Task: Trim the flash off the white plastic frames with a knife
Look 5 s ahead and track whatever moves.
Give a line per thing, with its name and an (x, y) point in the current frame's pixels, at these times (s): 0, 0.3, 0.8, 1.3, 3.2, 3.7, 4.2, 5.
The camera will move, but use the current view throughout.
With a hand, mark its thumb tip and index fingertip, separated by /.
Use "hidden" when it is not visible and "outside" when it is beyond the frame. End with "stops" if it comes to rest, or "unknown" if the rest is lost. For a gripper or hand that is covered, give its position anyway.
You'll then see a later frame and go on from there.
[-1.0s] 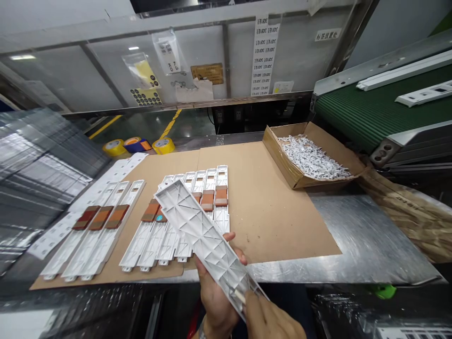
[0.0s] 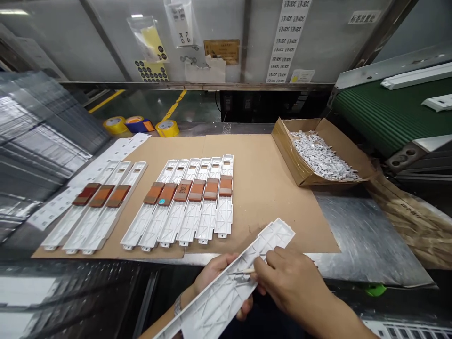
white ribbed plastic frame: (226, 288) (221, 290) (217, 292) (214, 291) (141, 250) (93, 238) (132, 219) (123, 226)
trimming knife: (249, 272) (244, 272) (239, 269) (238, 270) (209, 199) hidden hidden hidden
orange-brown taped weight block: (154, 193) (154, 193) (154, 193) (154, 193) (154, 193) (154, 193) (157, 191) (127, 218)
left hand: (244, 256)/(263, 291) (242, 259)/(259, 295) (237, 259)/(258, 295) (233, 254)/(255, 291) (152, 217)/(166, 230) (75, 235)/(105, 225) (123, 203)/(139, 204) unknown
right hand: (259, 263)/(265, 276) (257, 264)/(259, 276) (252, 262)/(257, 274) (250, 261)/(253, 271) (147, 227)/(140, 212) (135, 232)/(133, 221) (152, 192)/(158, 186) (133, 233)/(113, 206)

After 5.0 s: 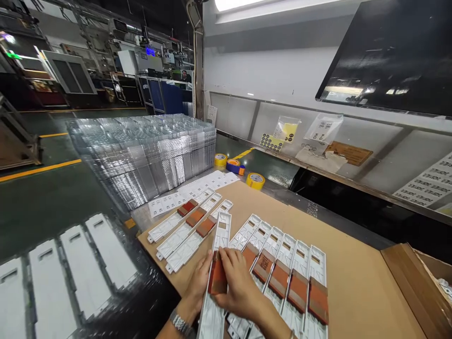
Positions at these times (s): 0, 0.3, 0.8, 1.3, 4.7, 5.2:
white ribbed plastic frame: (214, 281) (215, 287) (217, 287) (200, 251) hidden (327, 263)
orange-brown taped weight block: (218, 273) (217, 286) (215, 295) (209, 236) hidden hidden
white ribbed plastic frame: (239, 240) (239, 240) (239, 240) (227, 260) hidden hidden
right hand: (219, 298)/(214, 250) (216, 289)/(222, 247) (224, 252)/(222, 250) (195, 293)/(199, 286) outside outside

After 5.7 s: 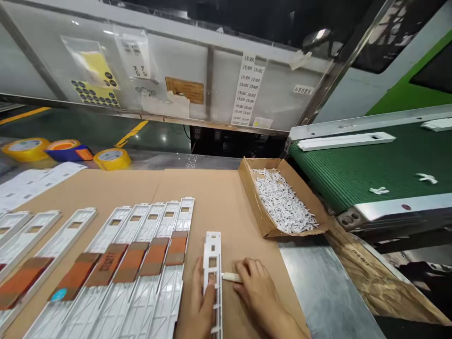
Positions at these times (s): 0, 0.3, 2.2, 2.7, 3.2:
trimming knife: (233, 278) (259, 256) (235, 255) (236, 234) (232, 256)
white slotted plastic frame: (235, 274) (216, 300) (218, 291) stops
right hand: (243, 273)/(238, 266) (261, 264)/(257, 257) (232, 254)/(240, 256) (229, 241)/(233, 244) (227, 259)/(225, 250)

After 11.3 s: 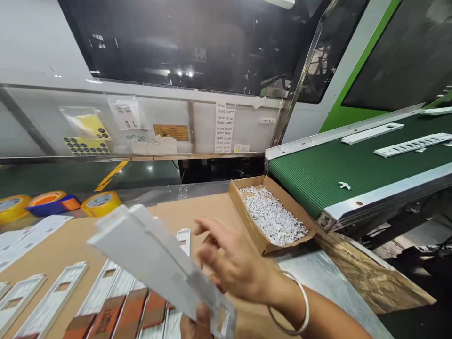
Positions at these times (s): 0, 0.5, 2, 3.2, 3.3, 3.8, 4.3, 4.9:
trimming knife: hidden (257, 280) outside outside outside outside outside outside
white plastic frame with square hole: (166, 268) outside outside outside outside outside outside outside
left hand: (193, 294)/(200, 270) (108, 334)/(130, 302) outside/(122, 336) outside/(136, 326) outside/(135, 332) outside outside outside
right hand: (192, 250)/(194, 227) (264, 287)/(255, 287) outside outside outside outside outside outside

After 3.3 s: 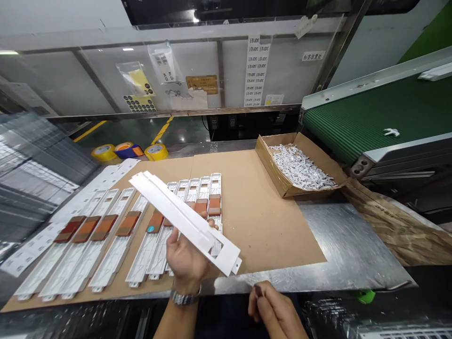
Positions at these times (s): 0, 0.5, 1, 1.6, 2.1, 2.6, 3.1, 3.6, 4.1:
trimming knife: (259, 294) (258, 273) (255, 271) (255, 272) (273, 259) (299, 264) (261, 278) (247, 288) (246, 288)
white plastic frame with square hole: (185, 222) (171, 230) (169, 230) (167, 231) (189, 236) (176, 254) (199, 223) (201, 225) (204, 226)
left hand: (181, 226)/(194, 207) (197, 232)/(186, 229) (199, 234)/(181, 228) (202, 237)/(181, 233) (200, 240)/(200, 232) unknown
right hand: (259, 296)/(250, 310) (261, 282)/(254, 261) (256, 279)/(252, 262) (256, 278)/(252, 260) (273, 266)/(268, 250) (275, 259)/(274, 257) (264, 278)/(253, 269) (250, 288)/(255, 312) (247, 288)/(255, 312)

